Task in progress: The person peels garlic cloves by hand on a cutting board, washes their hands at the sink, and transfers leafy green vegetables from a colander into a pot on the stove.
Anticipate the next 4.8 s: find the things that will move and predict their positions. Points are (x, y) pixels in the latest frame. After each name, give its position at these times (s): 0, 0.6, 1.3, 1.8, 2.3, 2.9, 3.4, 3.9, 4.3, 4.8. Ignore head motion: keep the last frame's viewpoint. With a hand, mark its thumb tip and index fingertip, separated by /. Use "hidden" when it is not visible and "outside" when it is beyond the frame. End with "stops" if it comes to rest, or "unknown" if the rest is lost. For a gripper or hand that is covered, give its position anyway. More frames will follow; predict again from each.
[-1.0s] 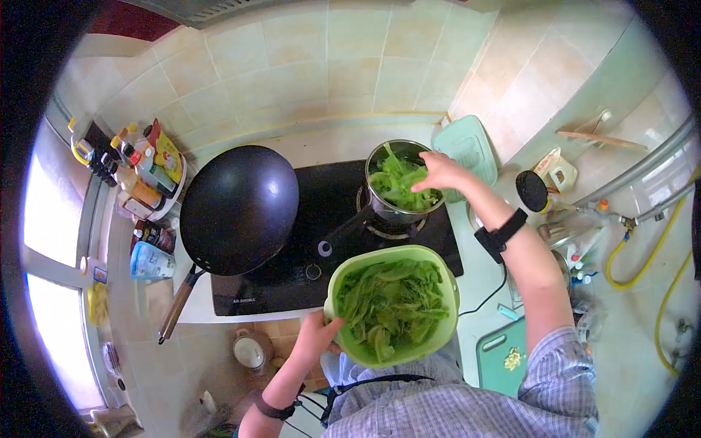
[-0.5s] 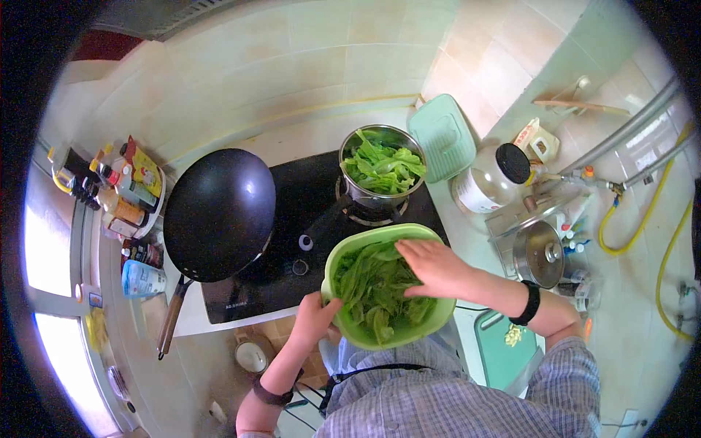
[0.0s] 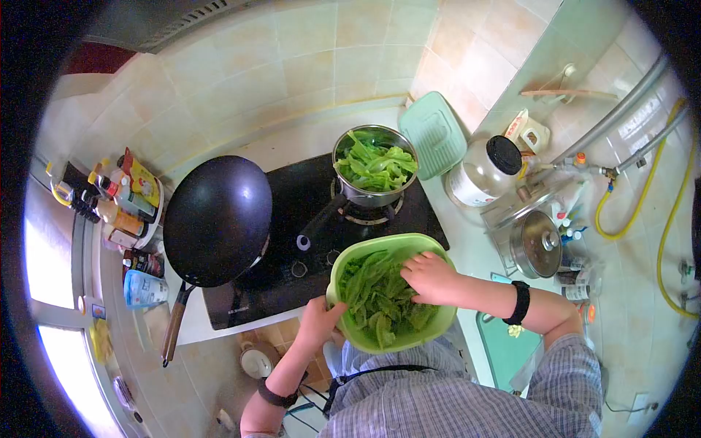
green plastic colander: (392, 292) (383, 287) (401, 280) (461, 280) (467, 269) stops
handful of leafy greens: (416, 287) (407, 236) (384, 162) (384, 162) (384, 162) hidden hidden hidden hidden hidden
left hand: (340, 305)/(337, 309) (335, 301)/(334, 307) (353, 290)/(354, 293) (430, 266)/(427, 269) (443, 244)/(432, 243) (515, 312)/(523, 303) (538, 434)/(534, 435) outside outside outside
right hand: (418, 298)/(409, 275) (421, 240)/(414, 227) (477, 237)/(473, 240) (502, 354)/(492, 352) (509, 396)/(501, 395) outside outside outside outside outside

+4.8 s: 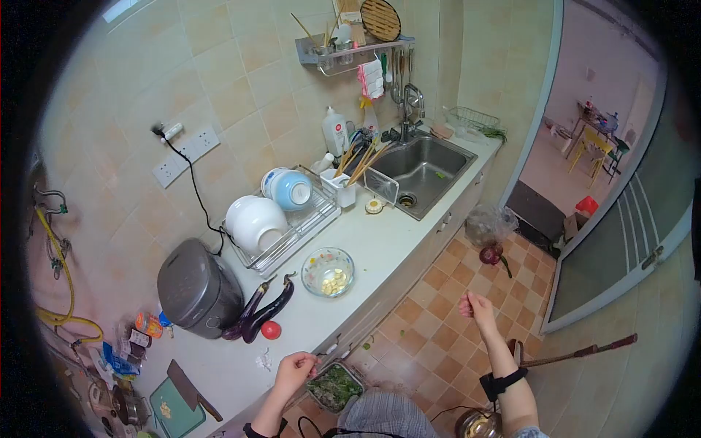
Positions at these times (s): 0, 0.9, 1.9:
left hand: (313, 358)/(320, 363) (316, 282)/(324, 285) (373, 277)/(378, 277)
right hand: (472, 292)/(463, 299) (390, 166)/(388, 164) (345, 156)/(342, 155)

